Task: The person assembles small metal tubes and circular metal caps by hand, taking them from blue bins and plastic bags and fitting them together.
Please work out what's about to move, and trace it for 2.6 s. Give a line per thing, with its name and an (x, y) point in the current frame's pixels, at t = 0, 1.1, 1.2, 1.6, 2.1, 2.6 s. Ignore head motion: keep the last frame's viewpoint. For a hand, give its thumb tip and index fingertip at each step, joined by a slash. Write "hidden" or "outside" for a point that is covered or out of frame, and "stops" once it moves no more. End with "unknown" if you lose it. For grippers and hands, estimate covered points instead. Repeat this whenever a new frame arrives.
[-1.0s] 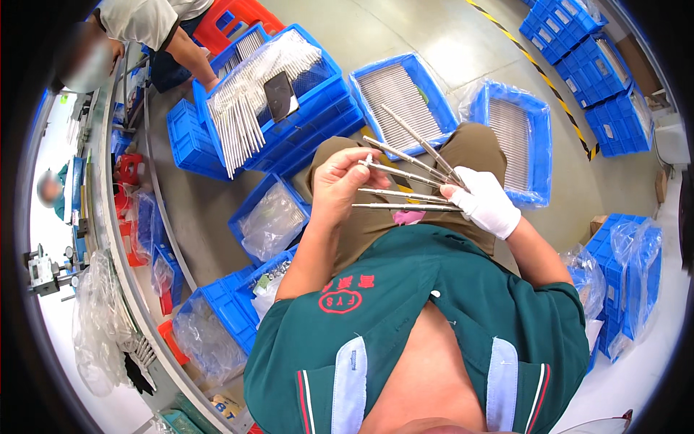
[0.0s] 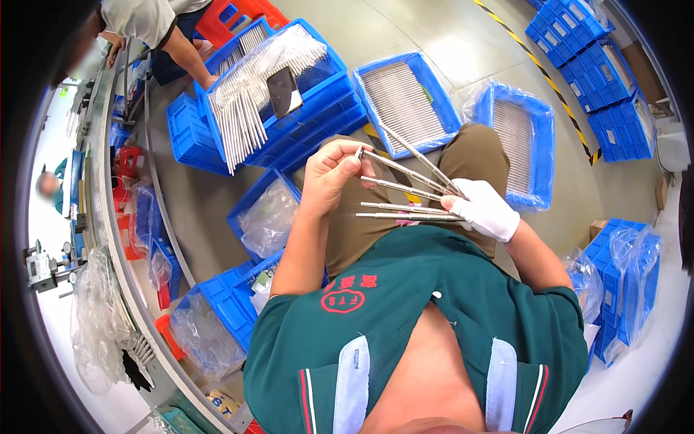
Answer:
bunch of metal tubes: (415, 189) (412, 198) (408, 200) (405, 203) (421, 173) (450, 122)
small circular metal cap: (359, 153) (347, 146) (358, 146) (385, 163) (337, 114) hidden
left hand: (352, 156)/(363, 147) (342, 150)/(354, 142) (352, 149)/(364, 143) (387, 176)/(395, 161) (338, 118)/(353, 114) (420, 136)/(436, 131)
right hand: (446, 200)/(450, 206) (440, 213)/(444, 221) (437, 216)/(447, 223) (434, 218)/(437, 224) (454, 200)/(447, 209) (420, 143)/(427, 123)

